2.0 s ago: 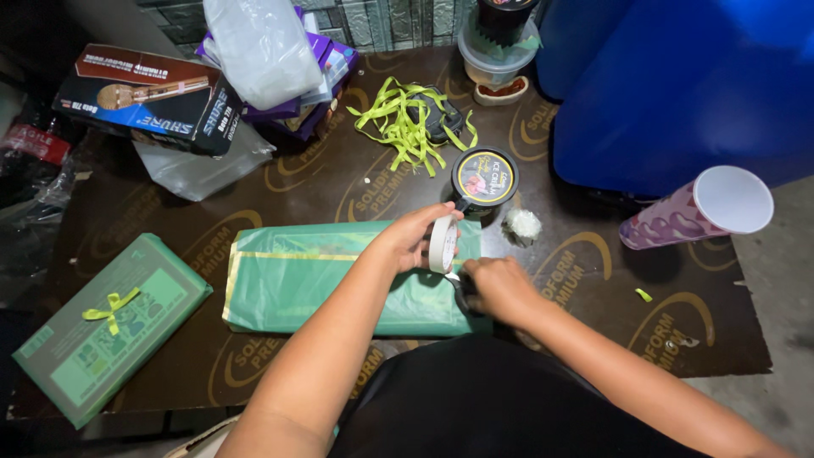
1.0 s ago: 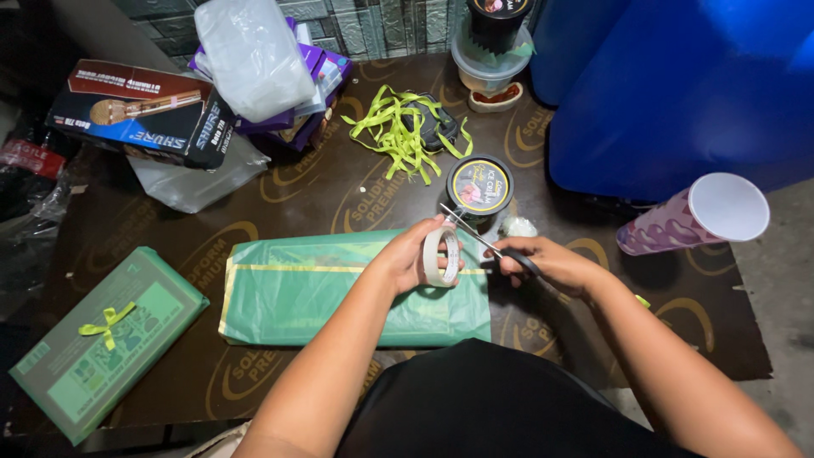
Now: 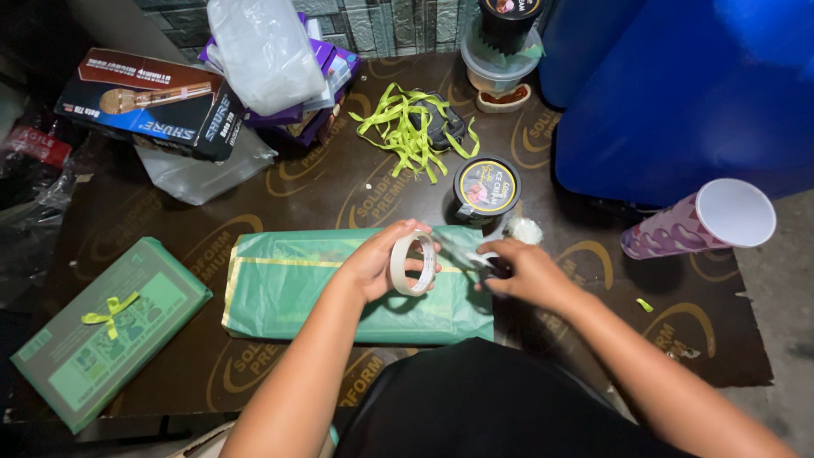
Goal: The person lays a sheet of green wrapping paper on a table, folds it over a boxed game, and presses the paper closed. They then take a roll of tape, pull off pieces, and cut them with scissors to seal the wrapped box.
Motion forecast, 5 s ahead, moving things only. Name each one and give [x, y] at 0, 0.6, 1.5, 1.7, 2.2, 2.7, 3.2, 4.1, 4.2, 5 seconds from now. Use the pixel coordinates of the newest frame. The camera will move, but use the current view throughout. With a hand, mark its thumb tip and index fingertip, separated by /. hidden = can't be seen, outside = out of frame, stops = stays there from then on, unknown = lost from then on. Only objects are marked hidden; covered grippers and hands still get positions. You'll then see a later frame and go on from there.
roll of clear tape: [412, 265] [446, 270] [480, 269] [480, 271] [475, 269] [473, 264] [468, 264] [475, 267] stops
black-handled scissors: [473, 260] [453, 288] [453, 288] [453, 288] [453, 288] [453, 288] [470, 305] [568, 277] [553, 282] [504, 277]
left hand: [411, 225]/[426, 231] [454, 236]/[461, 238] [482, 233]/[482, 239] [479, 235]/[479, 241] [475, 232]/[479, 244] [473, 228]/[483, 235] [468, 229]/[478, 233] [471, 236]/[483, 237] stops
right hand: [483, 289]/[483, 256] [477, 236]/[477, 234] [488, 215]/[496, 213] [484, 218]/[493, 215] [506, 202]/[519, 195] [469, 315]/[490, 292] [467, 316]/[477, 292] [563, 296]/[544, 283] [540, 313]/[526, 293] [485, 288]/[473, 274]

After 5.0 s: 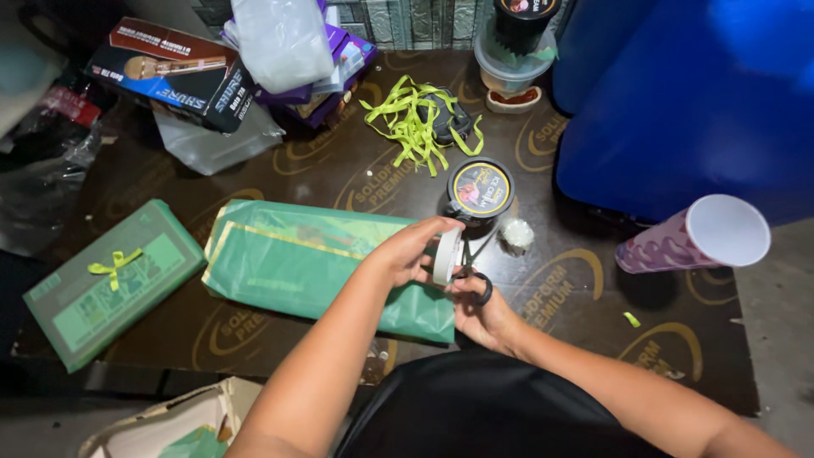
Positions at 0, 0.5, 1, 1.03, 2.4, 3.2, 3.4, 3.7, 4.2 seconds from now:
roll of clear tape: [448, 257] [432, 256] [432, 257] [432, 257] [448, 267] [433, 276] [438, 280] [442, 281] [445, 280]
black-handled scissors: [469, 268] [485, 265] [487, 244] [485, 242] [518, 176] [493, 269] [492, 274] [479, 269] [479, 269]
small black ice cream tub: [480, 191] [480, 191] [480, 191] [480, 191] [468, 191] [467, 201] stops
left hand: [450, 226]/[462, 227] [433, 223]/[446, 226] [429, 225]/[449, 229] [429, 224]/[448, 229] [444, 238]/[458, 236] [429, 249]/[444, 245] [434, 252]/[449, 249] [442, 254]/[455, 250] [455, 268]/[460, 252]
right hand: [455, 279]/[447, 266] [494, 284]/[487, 291] [493, 277]/[491, 272] [490, 273]/[488, 269] [503, 193]/[524, 182] [512, 303]/[512, 271] [520, 310]/[513, 272] [487, 272]/[493, 262] [461, 245]/[467, 245]

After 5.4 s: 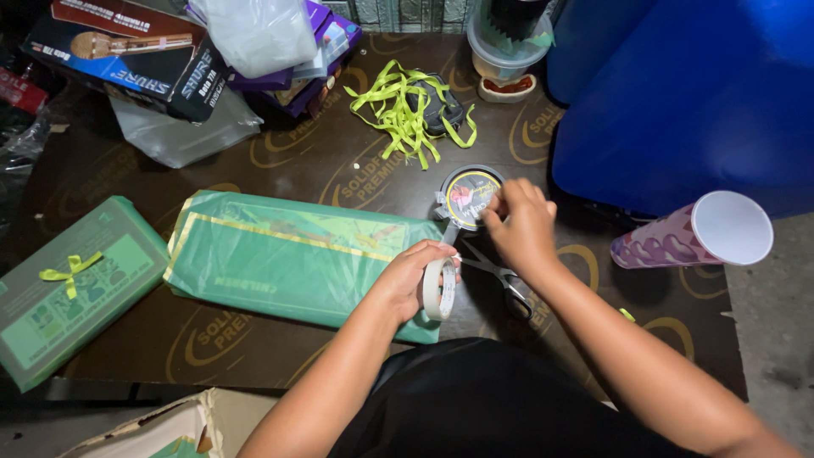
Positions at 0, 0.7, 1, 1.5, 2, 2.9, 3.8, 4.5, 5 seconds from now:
roll of clear tape: [439, 289] [438, 285] [437, 287] [436, 288] [436, 288] [434, 290] [433, 296] [462, 286] [455, 283]
black-handled scissors: [501, 275] [505, 274] [512, 290] [503, 261] [497, 255] [493, 261] [488, 260] [494, 277] [494, 277]
left hand: [447, 250]/[451, 252] [442, 246]/[447, 247] [441, 249]/[448, 252] [440, 247]/[446, 251] [440, 248]/[446, 251] [439, 251]/[445, 253] [441, 258]/[447, 261] [466, 249]/[471, 251] [459, 247]/[464, 248]
right hand: [485, 214]/[498, 211] [531, 288]/[514, 265] [544, 313]/[520, 285] [508, 278]/[499, 267] [502, 274]/[496, 264] [494, 279]/[492, 267] [496, 281]/[494, 268] [519, 266]/[516, 250] [486, 245]/[493, 235]

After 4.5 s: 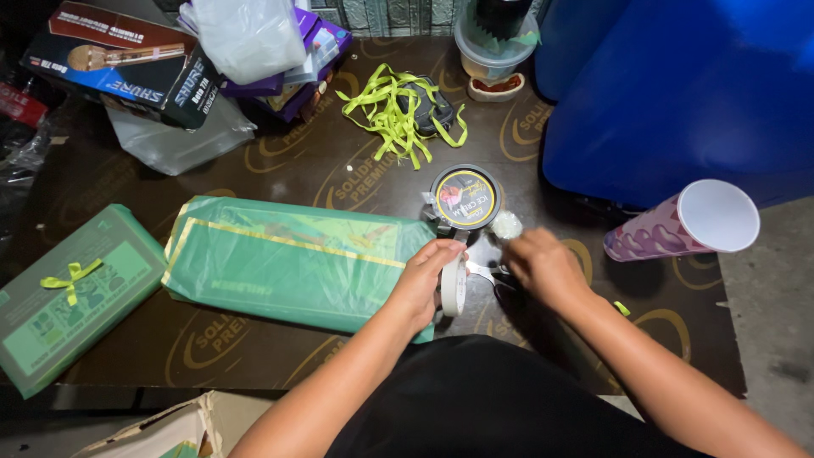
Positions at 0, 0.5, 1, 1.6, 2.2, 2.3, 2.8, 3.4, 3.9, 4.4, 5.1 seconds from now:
black-handled scissors: [490, 275] [490, 275] [490, 275] [490, 275] [490, 275] [490, 275] [490, 275] [490, 275] [493, 282] [515, 275] [489, 259]
left hand: [455, 247]/[461, 249] [449, 246]/[455, 246] [447, 243]/[450, 245] [448, 240]/[451, 242] [446, 239]/[452, 243] [445, 240]/[454, 243] [447, 250]/[454, 255] [441, 256]/[445, 258] stops
right hand: [510, 263]/[506, 247] [475, 243]/[483, 233] [476, 241]/[481, 230] [476, 241]/[481, 231] [472, 244]/[460, 224] [465, 246]/[454, 226] [471, 245]/[457, 230] [491, 257]/[492, 243] [516, 299]/[503, 272] [525, 296]/[511, 280] [496, 279]/[492, 267]

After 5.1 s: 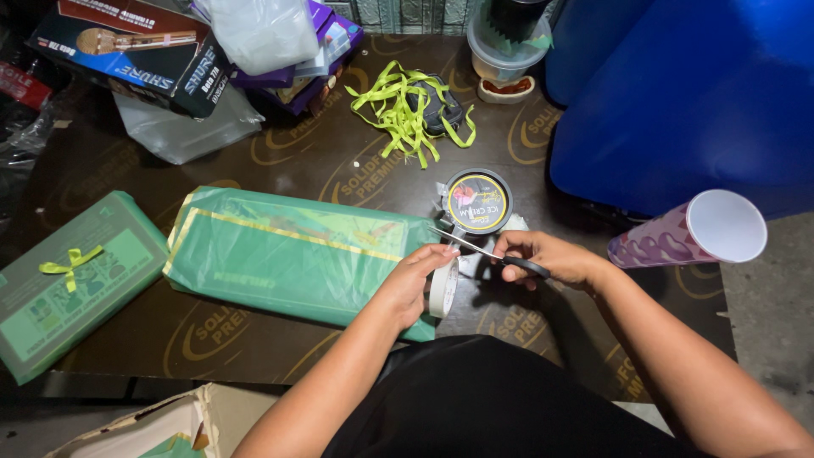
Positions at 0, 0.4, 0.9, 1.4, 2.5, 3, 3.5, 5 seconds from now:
black-handled scissors: [495, 257] [495, 266] [492, 277] [490, 276] [490, 276] [490, 276] [490, 276] [501, 265]
left hand: [449, 253]/[455, 252] [452, 264]/[457, 264] [454, 261]/[460, 259] [454, 259]/[459, 258] [461, 241]/[465, 241] [462, 247]/[467, 245] [460, 258]/[458, 256] [454, 255]/[456, 256]
right hand: [501, 277]/[497, 265] [504, 292]/[498, 270] [512, 300]/[498, 262] [496, 241]/[484, 223] [482, 248]/[471, 225] [480, 246]/[468, 231] [480, 247]/[473, 228] [511, 286]/[495, 275]

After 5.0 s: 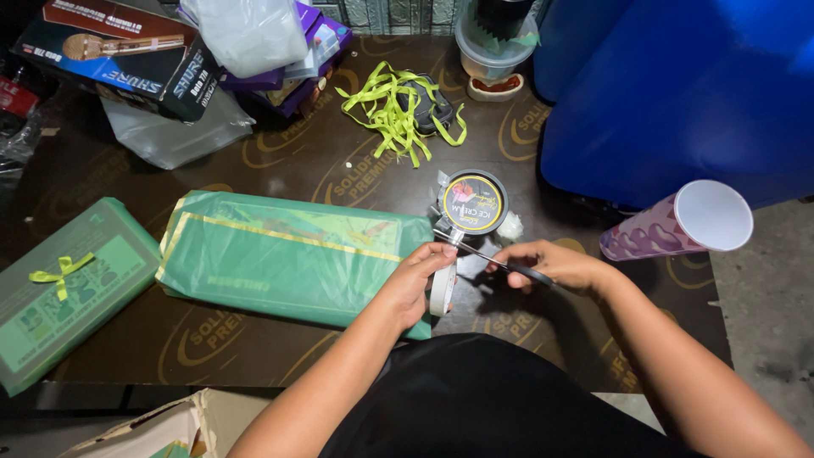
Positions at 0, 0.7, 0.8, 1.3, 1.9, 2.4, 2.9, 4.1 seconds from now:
left hand: [449, 253]/[451, 254] [455, 260]/[455, 262] [456, 264]/[456, 264] [457, 262]/[458, 261] [456, 259]/[458, 258] [460, 243]/[459, 244] [459, 239]/[459, 240] [450, 257]/[454, 263]
right hand: [507, 283]/[491, 273] [502, 291]/[490, 273] [504, 298]/[494, 272] [516, 282]/[507, 257] [484, 247]/[474, 232] [484, 249]/[474, 231] [485, 248]/[464, 224] [484, 248]/[457, 232]

